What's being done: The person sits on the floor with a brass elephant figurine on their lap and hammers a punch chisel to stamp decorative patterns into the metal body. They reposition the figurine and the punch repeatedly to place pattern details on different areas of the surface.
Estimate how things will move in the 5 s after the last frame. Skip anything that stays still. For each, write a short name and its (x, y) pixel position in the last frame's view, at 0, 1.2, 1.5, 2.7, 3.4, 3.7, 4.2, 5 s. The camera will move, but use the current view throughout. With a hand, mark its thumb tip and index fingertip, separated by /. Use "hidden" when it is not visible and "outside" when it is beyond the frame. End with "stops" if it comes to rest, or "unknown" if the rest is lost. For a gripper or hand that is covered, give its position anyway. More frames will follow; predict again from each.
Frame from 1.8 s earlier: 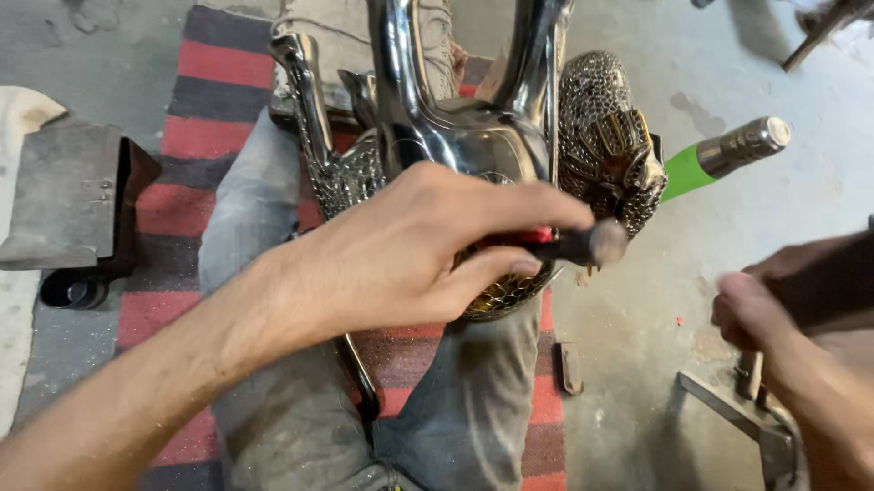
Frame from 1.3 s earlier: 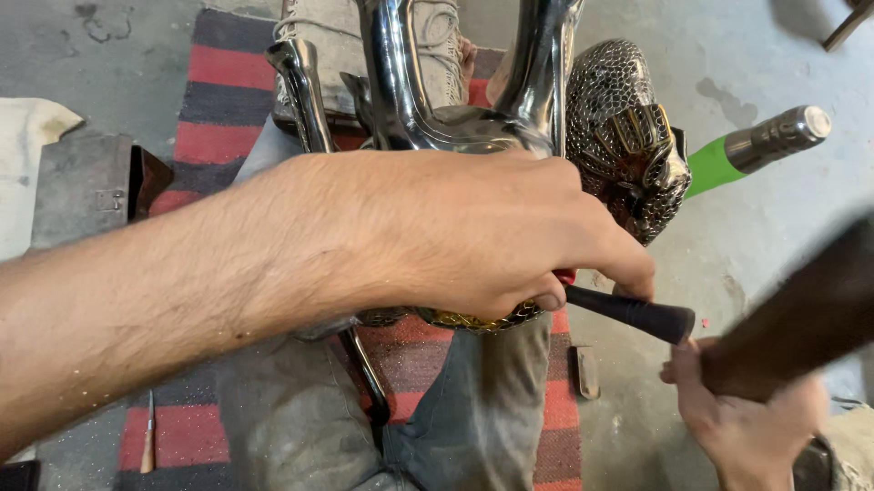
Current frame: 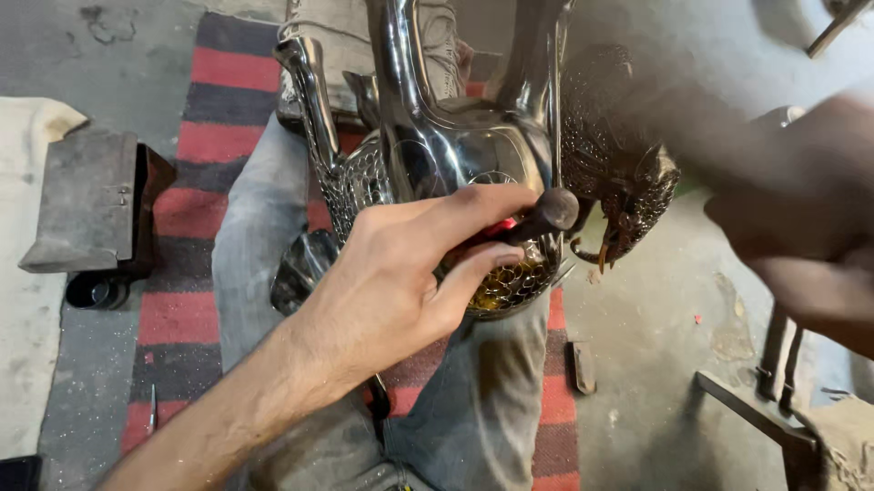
dark metal punch chisel: (535, 222) (553, 223) (587, 256) (614, 306) (584, 239) (563, 234) (517, 210) (597, 306)
flat wooden mallet stick: (710, 130) (749, 105) (654, 214) (756, 382) (788, 246) (604, 185) (777, 123) (665, 322)
left hand: (523, 261)/(534, 194) (529, 262)/(547, 200) (539, 278)/(616, 229) (548, 293)/(623, 294) (537, 259)/(594, 206) (534, 273)/(576, 217) (519, 241)/(512, 172) (515, 282)/(595, 275)
right hand: (724, 254)/(742, 209) (721, 243)/(723, 188) (689, 300)/(715, 304) (661, 340)/(662, 356) (679, 276)/(718, 279) (679, 273)/(709, 253) (701, 230)/(717, 213) (619, 334)/(644, 338)

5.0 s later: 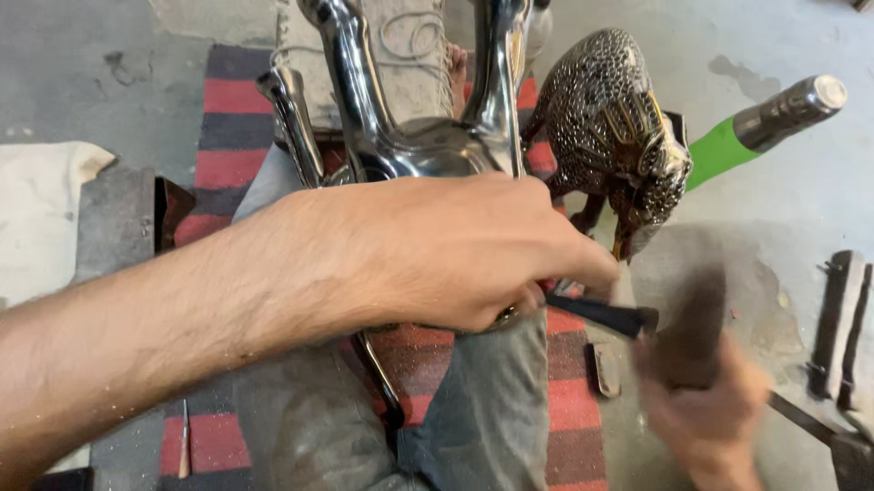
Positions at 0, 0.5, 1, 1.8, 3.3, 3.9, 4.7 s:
dark metal punch chisel: (598, 312) (615, 310) (610, 295) (544, 231) (622, 293) (603, 336) (575, 260)
flat wooden mallet stick: (690, 321) (763, 308) (716, 329) (804, 115) (729, 366) (744, 403) (649, 239)
left hand: (513, 291)/(596, 280) (548, 306)/(639, 300) (529, 290)/(601, 275) (527, 272)/(540, 204) (536, 280)/(631, 277) (532, 306)/(607, 324) (514, 293)/(595, 241)
right hand: (640, 335)/(668, 338) (640, 352)/(644, 363) (653, 330)/(677, 328) (746, 242)/(767, 267) (596, 367)/(619, 367) (626, 350)/(663, 351) (683, 291)/(711, 292)

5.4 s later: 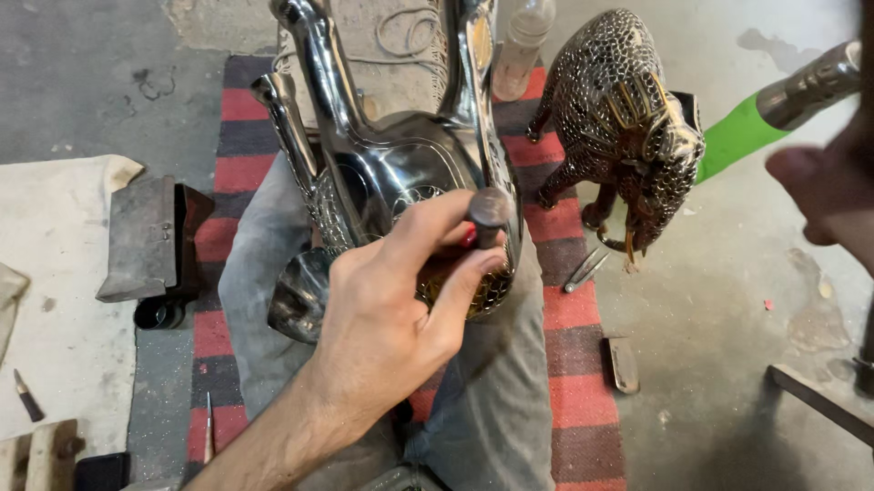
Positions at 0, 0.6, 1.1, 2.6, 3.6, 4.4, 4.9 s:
dark metal punch chisel: (486, 222) (546, 238) (584, 262) (516, 231) (502, 246) (511, 238) (498, 255)
flat wooden mallet stick: (860, 136) (602, 176) (820, 241) (764, 264) (572, 179) (629, 139) (594, 107)
left hand: (495, 258)/(479, 200) (521, 271)/(548, 217) (525, 278)/(592, 235) (517, 261)/(524, 188) (496, 261)/(489, 220) (504, 267)/(496, 206) (485, 269)/(483, 224)
right hand: (731, 202)/(756, 190) (718, 254)/(734, 213) (717, 269)/(742, 279) (635, 327)/(660, 316) (780, 212)/(770, 148) (768, 224)/(794, 204) (718, 188)/(738, 131)

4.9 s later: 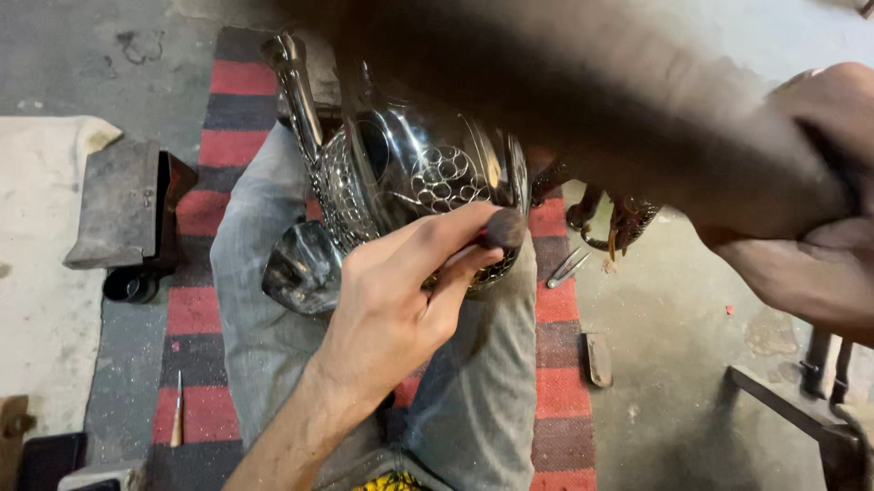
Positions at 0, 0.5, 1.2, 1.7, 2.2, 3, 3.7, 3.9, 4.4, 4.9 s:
dark metal punch chisel: (497, 235) (500, 235) (504, 236) (509, 235) (560, 251) (563, 307) (570, 243) (572, 241) (543, 229) (559, 237)
flat wooden mallet stick: (587, 109) (511, 220) (539, 171) (577, 199) (780, 215) (618, 323) (749, 242) (833, 295) (845, 109) (871, 169)
left hand: (483, 250)/(486, 203) (471, 249)/(451, 221) (490, 250)/(487, 213) (498, 258)/(504, 228) (519, 261)/(569, 224) (519, 277)/(553, 291) (531, 261)/(584, 217) (515, 240)/(586, 216) (507, 246)/(549, 195) (530, 243)/(587, 208)
right hand: (696, 192)/(716, 140) (725, 224)/(709, 173) (709, 252)/(718, 193) (717, 250)/(731, 208) (690, 265)/(716, 256) (582, 323)/(595, 327) (663, 304)/(686, 299) (703, 286)/(721, 291) (679, 250)/(722, 239) (694, 248)/(719, 247)

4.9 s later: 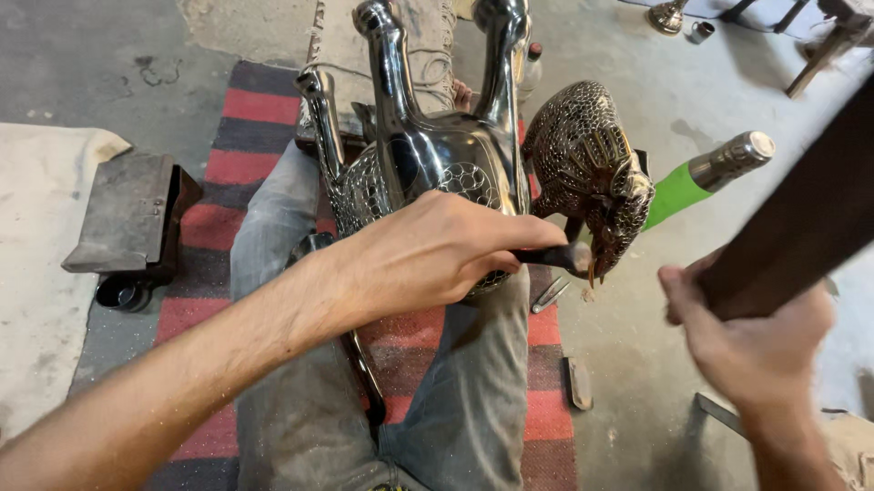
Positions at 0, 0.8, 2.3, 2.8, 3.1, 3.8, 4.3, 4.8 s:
partly engraved brass elephant figurine: (430, 181) (430, 181) (438, 221) (403, 213) (386, 207) (401, 222) stops
dark metal punch chisel: (550, 256) (306, 221) (305, 374) (268, 347) (290, 339) (300, 339) (416, 331) (546, 321)
flat wooden mallet stick: (799, 211) (554, 355) hidden hidden hidden hidden hidden hidden
left hand: (524, 262)/(575, 231) (334, 240)/(330, 202) (300, 54)/(295, 48) (306, 286)/(299, 270) (312, 343)/(286, 326) (333, 352)/(320, 330) (393, 376)/(407, 373) (334, 302)/(330, 282)
right hand: (663, 275)/(684, 275) (527, 355)/(544, 351) (581, 269)/(563, 233) (494, 268)/(505, 224) (467, 284)/(484, 234) (535, 349)/(535, 321) (433, 400)/(429, 382) (513, 312)/(533, 305)

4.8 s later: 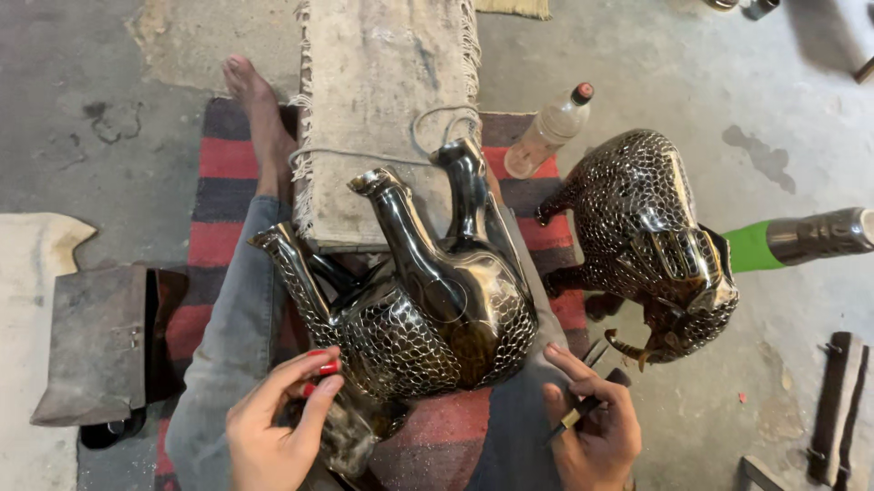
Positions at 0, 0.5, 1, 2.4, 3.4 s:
partly engraved brass elephant figurine: (423, 327) (423, 327) (419, 320) (451, 305) (422, 310)
dark metal punch chisel: (587, 404) (439, 393) (288, 382) (474, 419) (569, 362)
left hand: (350, 393)/(345, 369) (432, 489)/(435, 455) (305, 391)/(288, 366) (492, 422)/(477, 410) (339, 317)/(325, 297)
right hand: (548, 388)/(572, 384) (458, 487)/(449, 462) (538, 331)/(547, 272) (496, 279)/(518, 222) (559, 367)/(586, 328)

